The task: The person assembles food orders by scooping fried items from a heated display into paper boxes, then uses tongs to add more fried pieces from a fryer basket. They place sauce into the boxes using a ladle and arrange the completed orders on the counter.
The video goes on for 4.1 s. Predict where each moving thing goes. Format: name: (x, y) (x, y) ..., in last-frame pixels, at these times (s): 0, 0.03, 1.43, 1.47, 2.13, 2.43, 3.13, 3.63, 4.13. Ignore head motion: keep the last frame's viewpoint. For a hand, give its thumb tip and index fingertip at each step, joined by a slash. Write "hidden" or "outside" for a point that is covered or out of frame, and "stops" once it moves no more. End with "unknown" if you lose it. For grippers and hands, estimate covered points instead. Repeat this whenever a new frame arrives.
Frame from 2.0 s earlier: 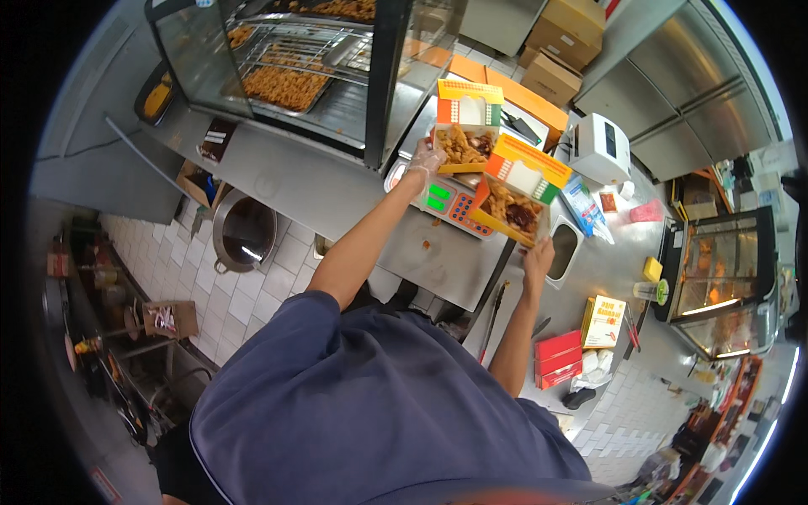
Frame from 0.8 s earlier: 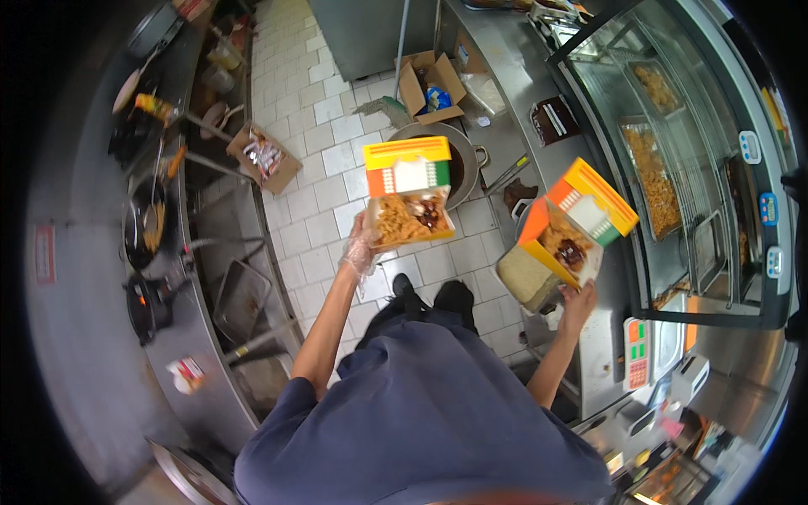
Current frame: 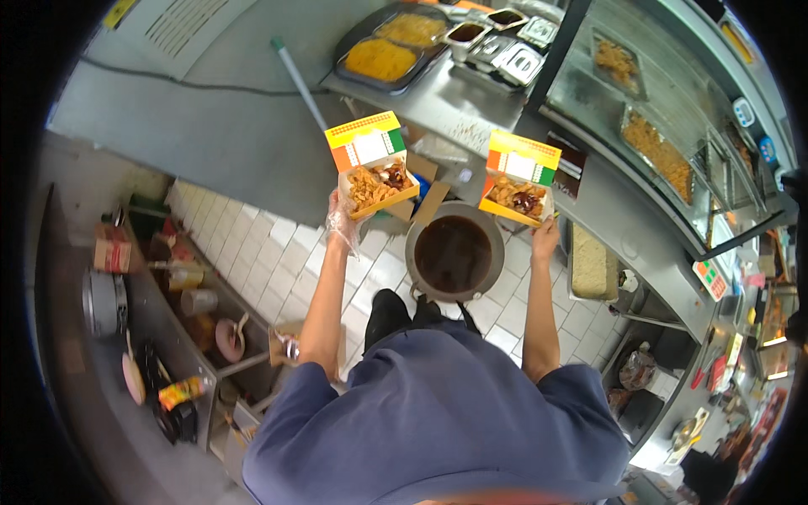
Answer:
yellow paper box of fried chicken: (374, 169) (379, 161) (440, 84) stops
yellow paper box of fried chicken: (519, 183) (519, 177) (487, 111) stops
black sauce ladle: hidden hidden hidden hidden (482, 52) (483, 48) (489, 37) (485, 40) (506, 113)
left hand: (347, 193)/(345, 186) (352, 184)/(350, 177) (461, 46)/(458, 52) (461, 46)/(458, 52) (443, 54)/(436, 56) (424, 99)/(418, 99) (425, 101)/(423, 106) (416, 102)/(419, 103) (412, 103)/(416, 107)
right hand: (552, 214)/(543, 214) (551, 210)/(542, 211) (478, 45)/(482, 47) (479, 42)/(483, 45) (499, 52)/(499, 59) (499, 55)/(496, 59) (500, 56)/(495, 58) (496, 58)/(491, 58) (515, 134)/(509, 136)

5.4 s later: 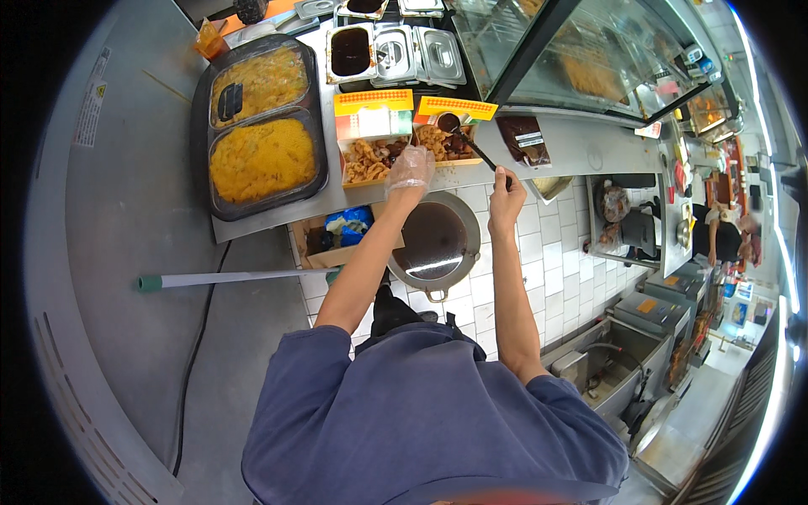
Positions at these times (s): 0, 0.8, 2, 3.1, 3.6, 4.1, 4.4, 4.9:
black sauce ladle: (473, 148) (478, 152) (460, 153) (451, 168) (465, 163) (460, 154) stops
left hand: (431, 154)/(422, 158) (424, 137)/(428, 132) (416, 141)/(407, 148) (417, 154)/(410, 158) stops
right hand: (499, 167)/(493, 171) (502, 179)/(495, 179) (482, 170)/(480, 171) (472, 188)/(472, 186) (479, 182)/(481, 179) (478, 179)/(479, 176) (474, 174)/(475, 170) (477, 172)/(478, 169)

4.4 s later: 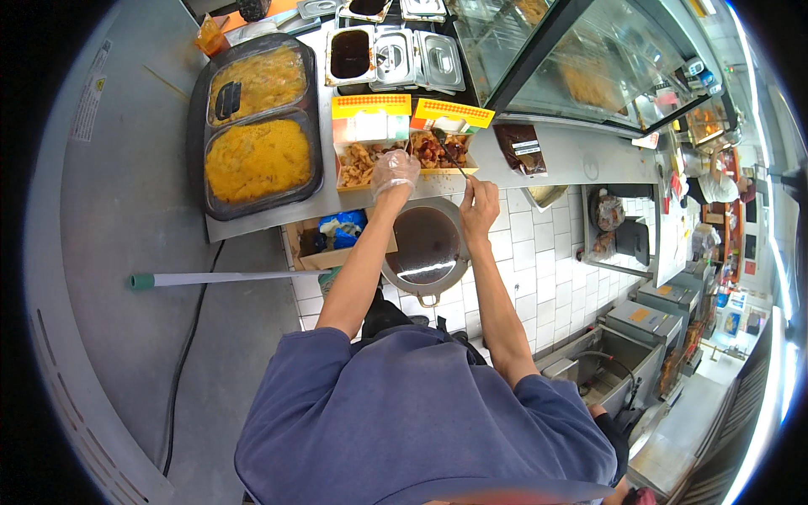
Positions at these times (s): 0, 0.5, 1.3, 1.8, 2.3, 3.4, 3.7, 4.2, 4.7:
black sauce ladle: (454, 160) (460, 161) (472, 167) (473, 175) (371, 55) (392, 63) (389, 59) (384, 78) (386, 79)
left hand: (414, 157)/(404, 162) (413, 156)/(404, 161) (414, 156)/(404, 162) (416, 154)/(404, 160) (339, 187)/(335, 191) (338, 182)/(333, 179) (342, 176)/(337, 180) (341, 177)/(337, 185) (341, 177)/(338, 187)
right hand: (469, 181)/(471, 178) (473, 179)/(473, 176) (491, 184)/(487, 185) (483, 201)/(477, 200) (383, 52)/(388, 53) (424, 75)/(419, 80) (420, 74)/(418, 79) (408, 96)/(400, 98) (409, 98)/(404, 102)

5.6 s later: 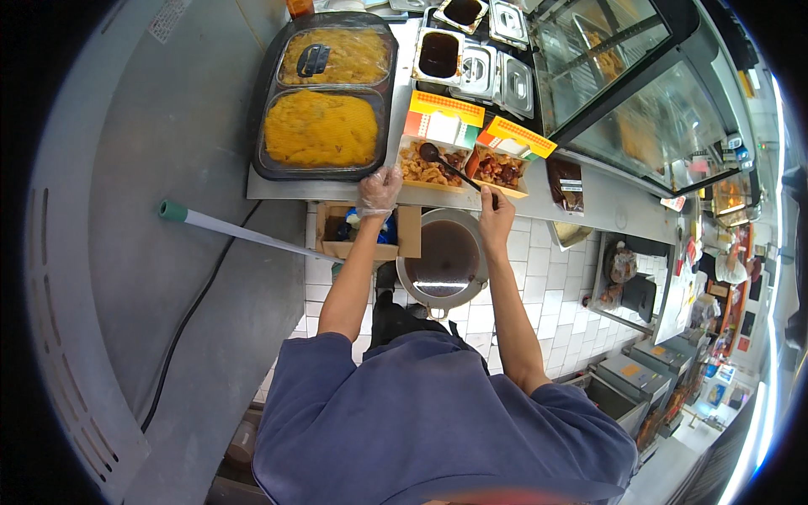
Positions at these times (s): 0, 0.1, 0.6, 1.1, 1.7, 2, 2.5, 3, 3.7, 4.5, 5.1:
black sauce ladle: (457, 173) (454, 173) (458, 186) (447, 166) (443, 188) (437, 192) (454, 190) (446, 190) (466, 180) (443, 64) (474, 80)
right hand: (485, 187)/(481, 190) (481, 186)/(478, 187) (484, 199)/(483, 197) (470, 182)/(470, 180) (464, 206)/(464, 203) (459, 211)/(458, 207) (473, 211)/(473, 207) (464, 210)/(463, 204) (492, 200)/(488, 204) (452, 66)/(456, 72) (503, 97)/(496, 98)

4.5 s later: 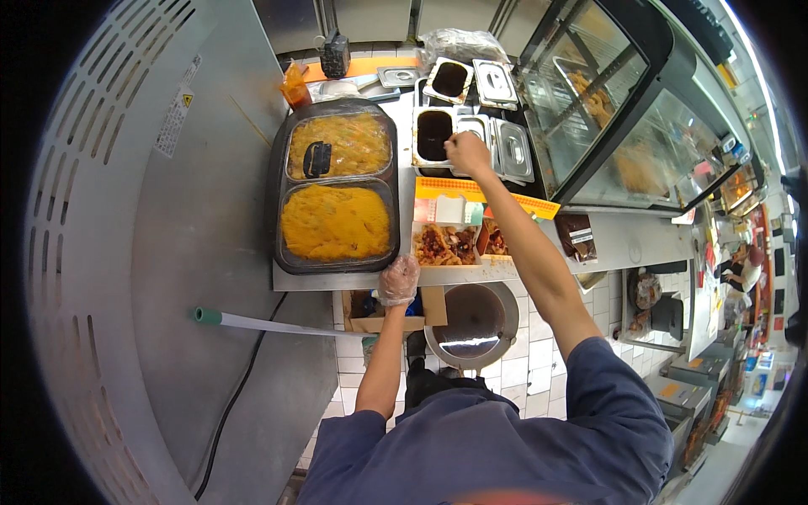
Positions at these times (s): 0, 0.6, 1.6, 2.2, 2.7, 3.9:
black sauce ladle: (441, 141) (472, 154) (468, 165) (478, 253) (476, 251) (479, 257)
right hand: (449, 143)/(454, 148) (502, 166)/(495, 169) (494, 189)/(489, 193) (506, 263)/(500, 266) (505, 262)/(501, 264) (503, 275)/(503, 282)

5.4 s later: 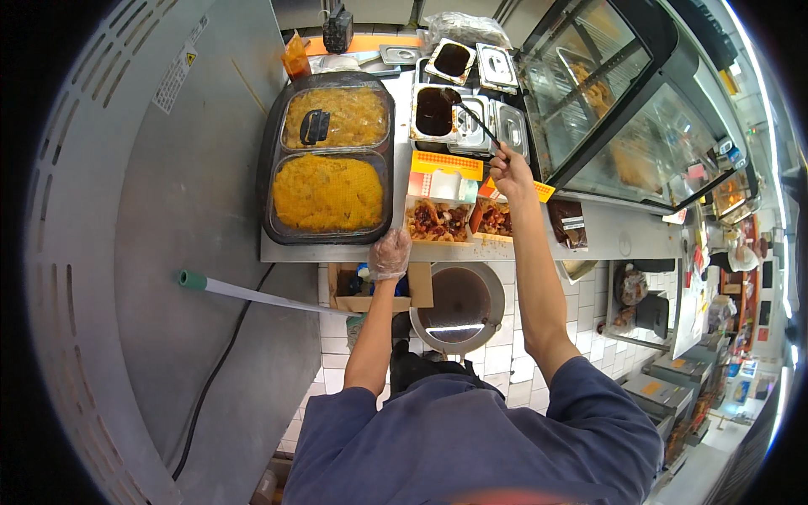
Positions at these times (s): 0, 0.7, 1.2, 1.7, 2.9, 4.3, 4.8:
black sauce ladle: (477, 121) (526, 193) (524, 224) (519, 238) (531, 245) hidden hidden
right hand: (503, 140)/(502, 147) (551, 223)/(546, 222) (544, 239)/(542, 239) (535, 255)/(534, 252) (547, 265)/(543, 262) (478, 121)/(492, 119) (520, 227)/(521, 229)

